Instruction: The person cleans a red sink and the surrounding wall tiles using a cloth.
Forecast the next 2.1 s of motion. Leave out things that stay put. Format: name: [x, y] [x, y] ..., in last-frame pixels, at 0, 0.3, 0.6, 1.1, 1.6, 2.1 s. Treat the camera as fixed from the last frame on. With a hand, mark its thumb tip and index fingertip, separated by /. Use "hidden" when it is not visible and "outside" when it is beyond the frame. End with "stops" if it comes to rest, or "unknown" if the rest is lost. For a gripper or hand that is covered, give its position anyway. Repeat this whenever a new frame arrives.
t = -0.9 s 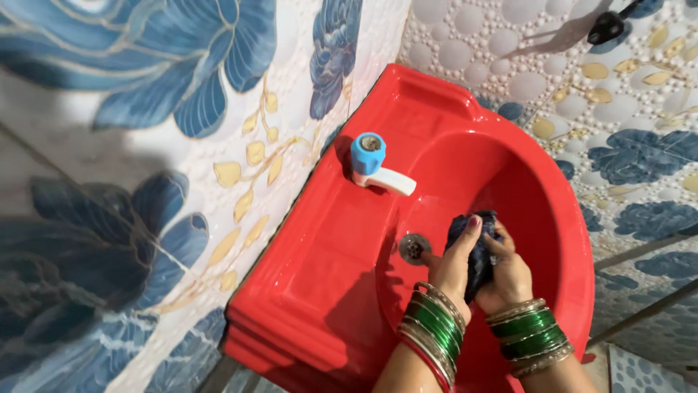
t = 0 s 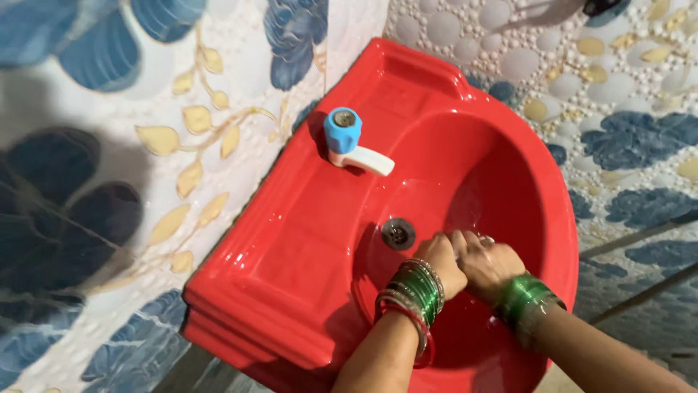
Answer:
dark blue cloth: [462, 262] [452, 251] [431, 234] [332, 205] [344, 192] [334, 206]
left hand: [454, 276]/[443, 250] [435, 240]/[431, 230] [416, 232]/[415, 204] [337, 235]/[326, 178] [351, 214]/[335, 175] [353, 205]/[322, 175]
right hand: [462, 264]/[452, 232] [448, 255]/[453, 232] [436, 263]/[432, 220] [340, 237]/[337, 183] [343, 218]/[344, 177] [330, 224]/[334, 182]

